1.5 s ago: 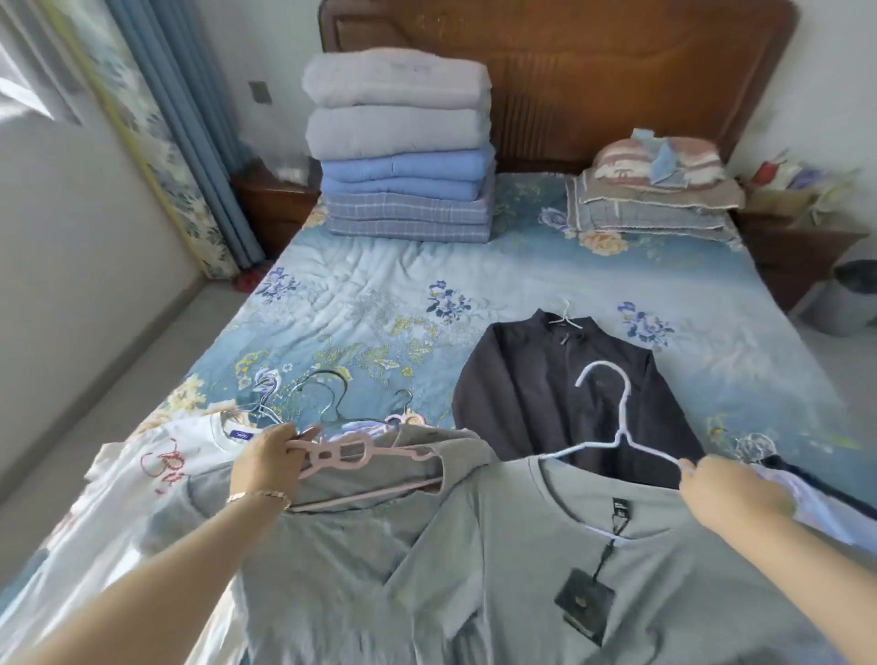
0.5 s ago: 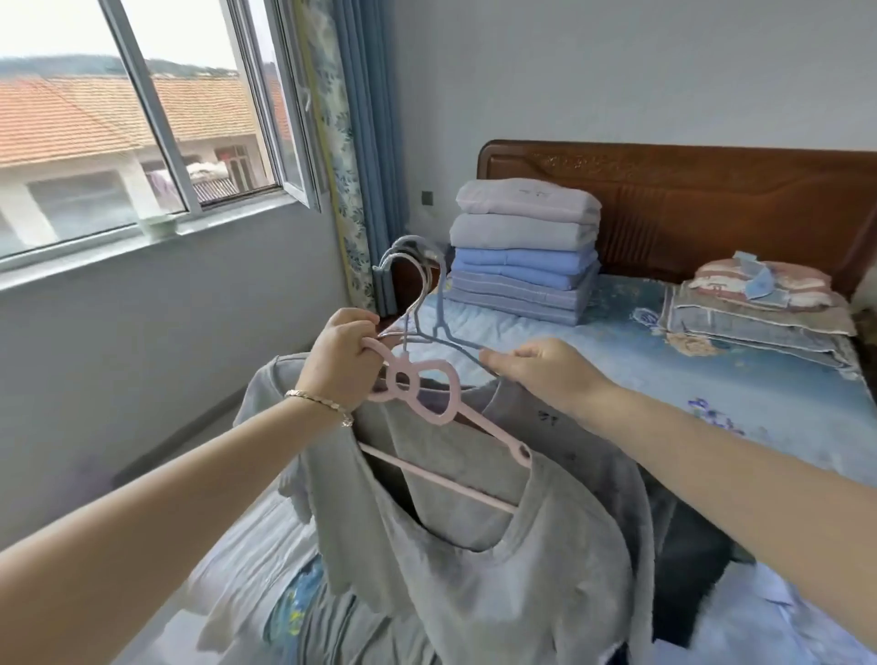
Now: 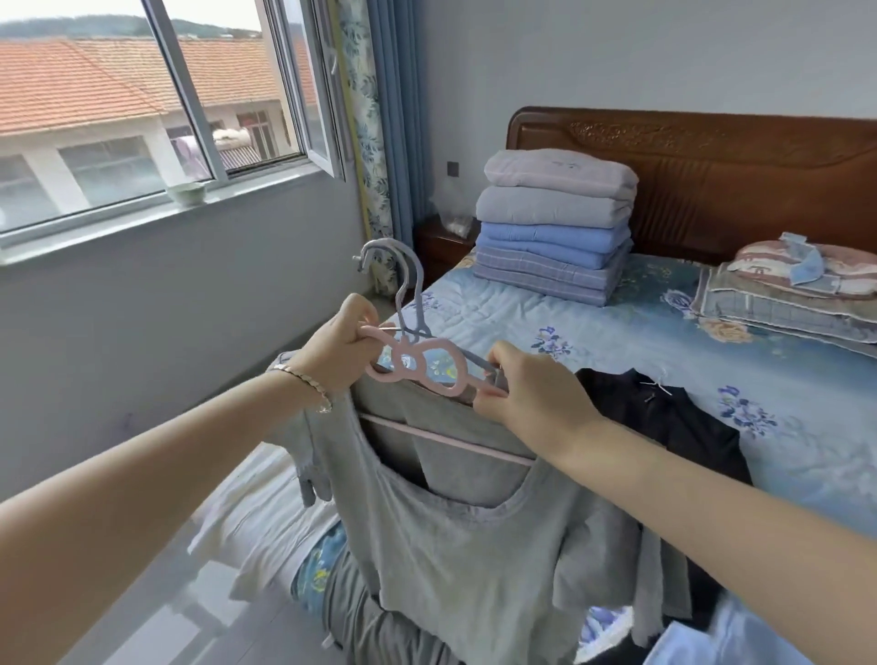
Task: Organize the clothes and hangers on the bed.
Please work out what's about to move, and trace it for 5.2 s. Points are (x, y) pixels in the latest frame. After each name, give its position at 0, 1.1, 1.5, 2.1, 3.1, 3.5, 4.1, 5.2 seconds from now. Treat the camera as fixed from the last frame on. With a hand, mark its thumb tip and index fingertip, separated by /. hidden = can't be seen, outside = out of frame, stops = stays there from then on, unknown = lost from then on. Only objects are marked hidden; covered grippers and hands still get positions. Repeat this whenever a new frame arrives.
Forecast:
gray T-shirt bunch with pink bow hanger: (459, 548) (254, 587) (354, 582) (445, 516) (448, 479) stops
light blue button-up shirt on heart hanger: (726, 642) (726, 642) (726, 642) (726, 642) (726, 642) (726, 642) (726, 642) outside
left hand: (378, 334)/(377, 329) (221, 328)/(160, 330) (325, 425)/(329, 406) (441, 380)/(434, 377) (470, 425)/(475, 427) (586, 472)/(581, 479) (765, 552)/(763, 562) outside/(843, 533)
right hand: (473, 389)/(492, 378) (267, 344)/(291, 363) (397, 416)/(409, 422) (498, 392)/(508, 394) (511, 474)/(513, 480) (640, 530)/(637, 532) outside outside

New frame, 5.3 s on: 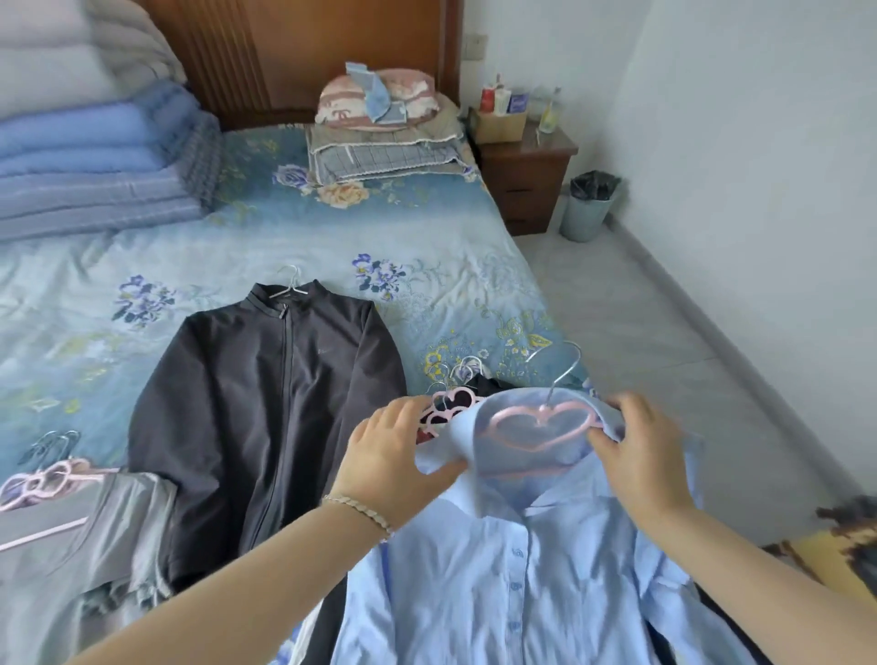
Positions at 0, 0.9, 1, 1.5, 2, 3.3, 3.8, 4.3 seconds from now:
light blue button-up shirt on heart hanger: (521, 583) hidden hidden hidden outside (386, 637) outside outside
black top with red plaid trim on heart hanger: (326, 624) (326, 624) (326, 624) (326, 624) (326, 624) (549, 516) outside outside

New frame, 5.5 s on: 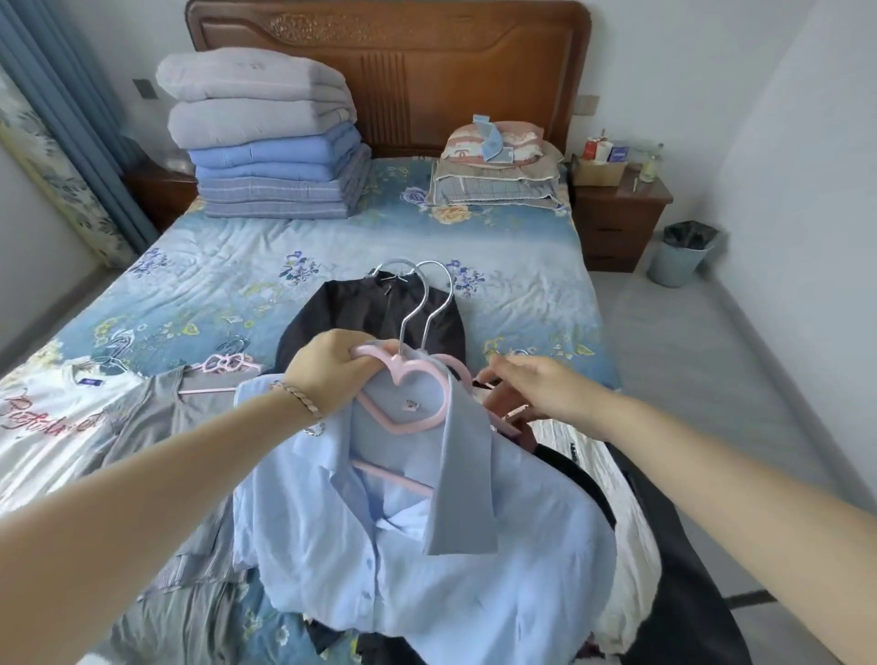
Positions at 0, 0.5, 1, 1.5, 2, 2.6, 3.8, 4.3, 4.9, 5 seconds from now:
light blue button-up shirt on heart hanger: (397, 562) (483, 437) (477, 422) (474, 433) (342, 479) (159, 538) (188, 502) (231, 508) (359, 543) (363, 556)
black top with red plaid trim on heart hanger: (575, 480) (558, 434) (540, 439) (534, 431) (405, 320) (385, 467) (419, 504) (329, 311) (461, 321) (465, 340)
white cardigan with black trim on heart hanger: (623, 548) (623, 548) (575, 517) (599, 514) (569, 472) (581, 418) (627, 433) (556, 416) (568, 410) (571, 414)
left hand: (396, 347)/(404, 366) (477, 351)/(453, 372) (466, 360)/(448, 380) (442, 365)/(428, 384) (229, 304)/(231, 335) (26, 315)/(22, 345) (93, 258)/(84, 286) (119, 268)/(124, 293) (248, 237)/(256, 288) (278, 265)/(273, 311)
right hand: (484, 360)/(478, 388) (571, 402)/(569, 400) (536, 386)/(538, 379) (547, 389)/(536, 386) (510, 331)/(518, 347) (565, 249)/(590, 275) (569, 200)/(637, 221) (551, 216)/(579, 236) (432, 271)/(445, 306) (433, 293)/(452, 333)

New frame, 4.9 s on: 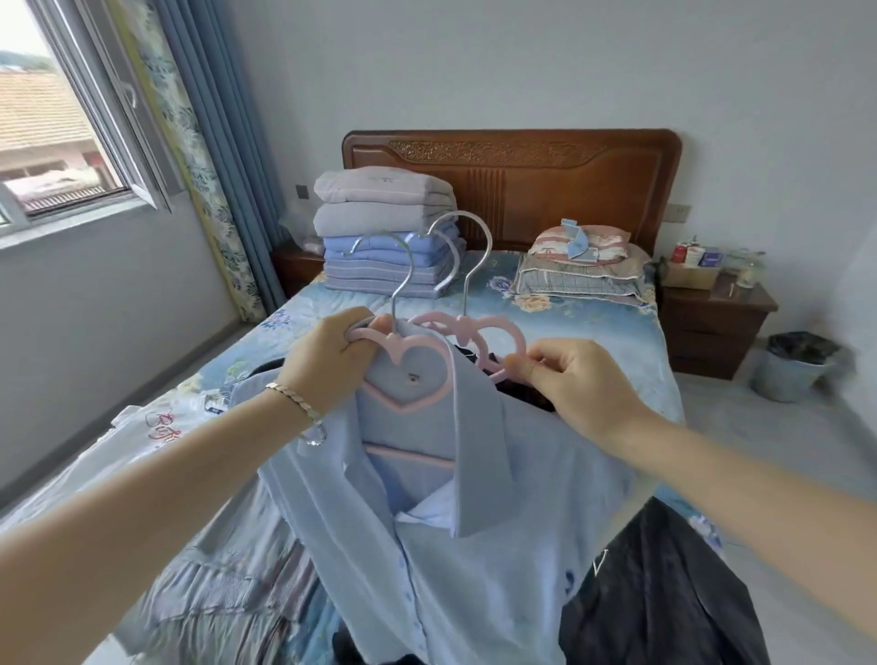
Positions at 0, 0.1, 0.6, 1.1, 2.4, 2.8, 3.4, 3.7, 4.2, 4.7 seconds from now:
light blue button-up shirt on heart hanger: (418, 555) (420, 565) (423, 609) (423, 642) (384, 547) (281, 571) (262, 616) (358, 574) (389, 555) (380, 547)
black top with red plaid trim on heart hanger: (521, 395) (524, 411) (530, 464) (545, 517) hidden hidden hidden hidden hidden hidden
white cardigan with black trim on heart hanger: (630, 507) (636, 513) (671, 600) (677, 621) hidden (432, 555) hidden hidden hidden hidden
left hand: (381, 317)/(377, 350) (396, 337)/(386, 367) (426, 377)/(421, 399) (395, 412)/(425, 371) (378, 376)/(345, 357) (130, 485)/(160, 428) (252, 457)/(241, 439) (335, 450)/(337, 440) (396, 441)/(393, 434) (476, 469)/(480, 473)
right hand: (500, 352)/(508, 379) (499, 368)/(511, 401) (482, 494)/(473, 423) (456, 442)/(439, 454) (450, 361)/(479, 361) (251, 462)/(274, 467) (312, 472)/(333, 470) (393, 468)/(406, 467) (438, 454)/(448, 445) (549, 531)/(541, 533)

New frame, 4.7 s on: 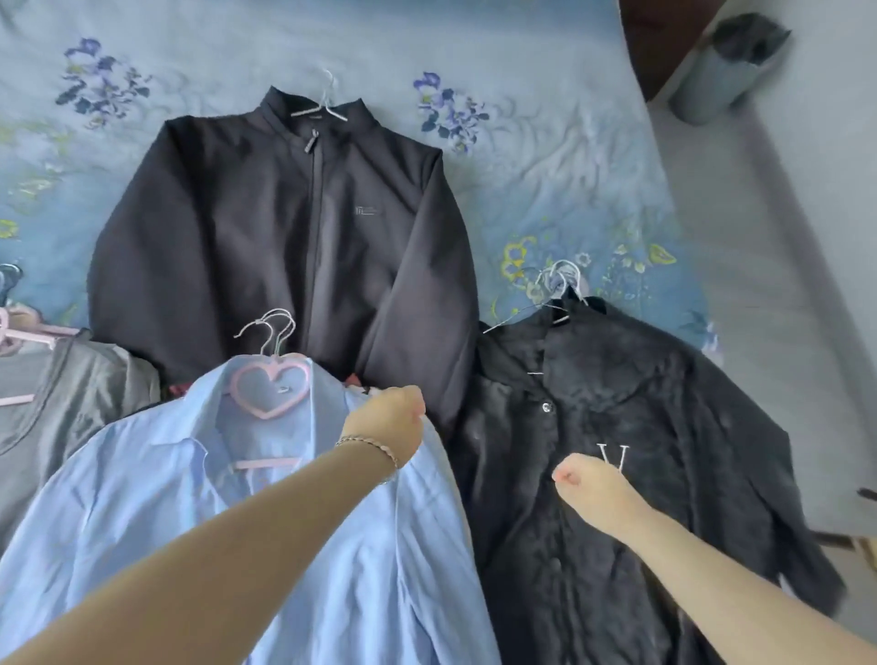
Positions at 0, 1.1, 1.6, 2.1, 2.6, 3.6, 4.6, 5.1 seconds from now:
black satin shirt with V logo on wire hanger: (603, 494) (665, 464) outside outside hidden hidden hidden hidden
left hand: (412, 406)/(418, 403) (588, 375)/(578, 330) (739, 368)/(686, 407) unknown
right hand: (568, 479)/(554, 486) (744, 314)/(779, 337) outside unknown

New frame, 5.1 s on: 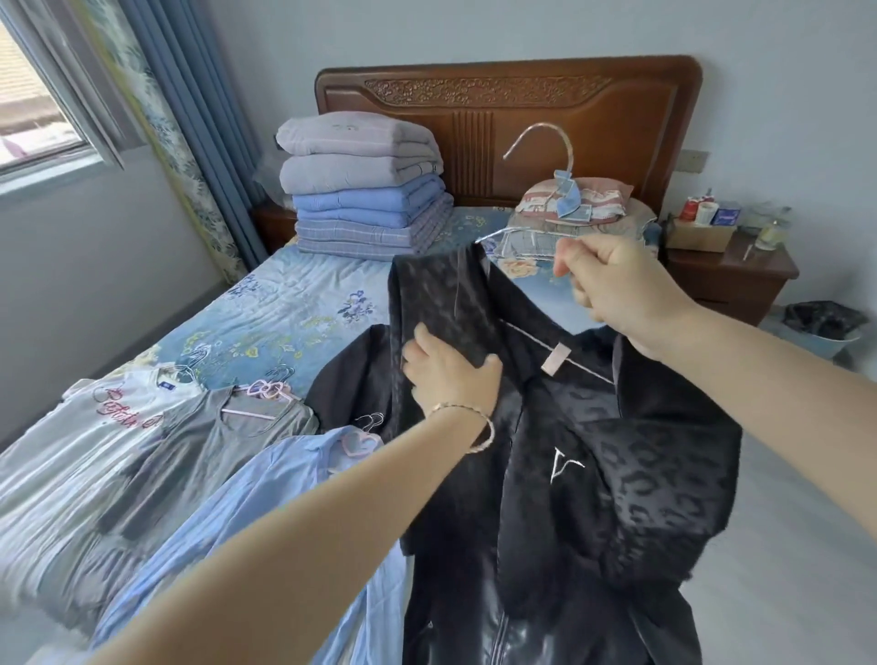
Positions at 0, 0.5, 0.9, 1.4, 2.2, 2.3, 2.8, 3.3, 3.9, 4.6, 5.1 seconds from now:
light blue button-up shirt on heart hanger: (254, 535) (254, 535) (254, 535) (254, 535) (254, 535) (254, 535) (323, 528) (323, 530) (309, 520) outside outside
black satin shirt with V logo on wire hanger: (548, 452) (567, 475) (513, 495) (447, 446) (447, 465) (444, 462) (438, 464) (435, 466) (444, 456) (162, 587) outside
left hand: (490, 349)/(423, 325) (497, 464)/(485, 459) (448, 425)/(420, 397) (440, 394)/(441, 396) (358, 443)/(364, 440) (365, 443)/(366, 441) (365, 438)/(358, 427) (359, 444)/(358, 431) (293, 443)/(305, 442) outside outside
right hand: (559, 236)/(555, 277) (577, 281)/(575, 311) (494, 345)/(498, 365) (442, 338)/(448, 358) (451, 393)/(451, 402) (449, 401)/(446, 411) (443, 418)/(437, 425) (435, 430)/(430, 440) (458, 404)/(453, 411) (5, 354)/(1, 406) outside

